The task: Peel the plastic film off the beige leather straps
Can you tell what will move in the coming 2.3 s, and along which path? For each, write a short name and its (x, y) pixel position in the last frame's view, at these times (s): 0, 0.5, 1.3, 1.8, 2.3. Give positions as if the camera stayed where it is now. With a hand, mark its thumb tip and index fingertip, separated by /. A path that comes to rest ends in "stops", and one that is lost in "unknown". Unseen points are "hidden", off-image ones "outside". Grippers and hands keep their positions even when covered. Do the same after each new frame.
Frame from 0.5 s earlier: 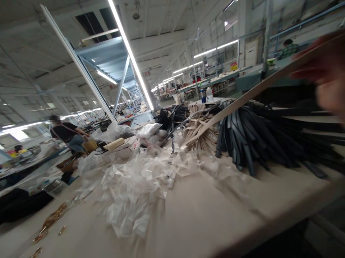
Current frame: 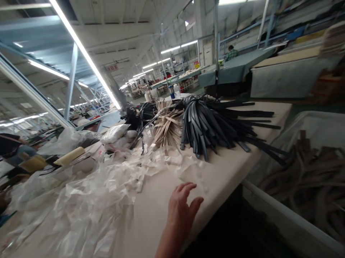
beige leather strap: hidden (258, 223) (244, 231) outside outside
clear plastic film sleeve: hidden (201, 181) (206, 227) (189, 192) (193, 198)
left hand: (200, 199)/(199, 191) (198, 192)/(203, 191) (213, 236)/(217, 244) (195, 196)/(196, 201) (214, 211)/(214, 214)

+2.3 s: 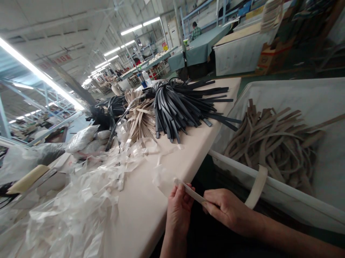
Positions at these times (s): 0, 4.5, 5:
beige leather strap: (221, 210) (221, 203) (232, 203)
clear plastic film sleeve: (166, 179) (191, 180) (199, 180)
left hand: (183, 184)/(186, 186) (276, 255)/(272, 238) unknown

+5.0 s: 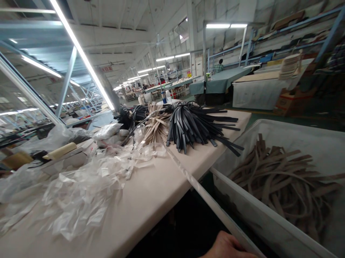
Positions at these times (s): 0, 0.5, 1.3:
beige leather strap: (221, 208) (231, 209) (194, 207)
clear plastic film sleeve: (196, 183) (203, 184) (183, 187)

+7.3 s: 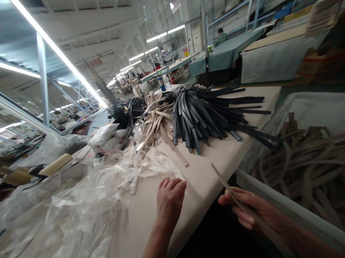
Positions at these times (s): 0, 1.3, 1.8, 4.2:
beige leather strap: hidden (237, 236) (246, 241) (250, 227)
clear plastic film sleeve: (181, 176) (179, 200) (187, 203) (189, 170)
left hand: (184, 185)/(187, 184) (188, 205)/(189, 208) (201, 210)/(201, 210) (218, 183)/(219, 182)

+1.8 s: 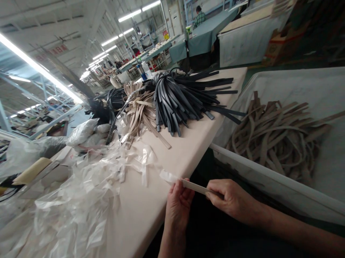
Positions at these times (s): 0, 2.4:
beige leather strap: (213, 193) (213, 181)
clear plastic film sleeve: (169, 177) (164, 148)
left hand: (180, 180)/(182, 181) (186, 153)/(189, 153)
right hand: (205, 192)/(216, 201) (220, 189)/(217, 197)

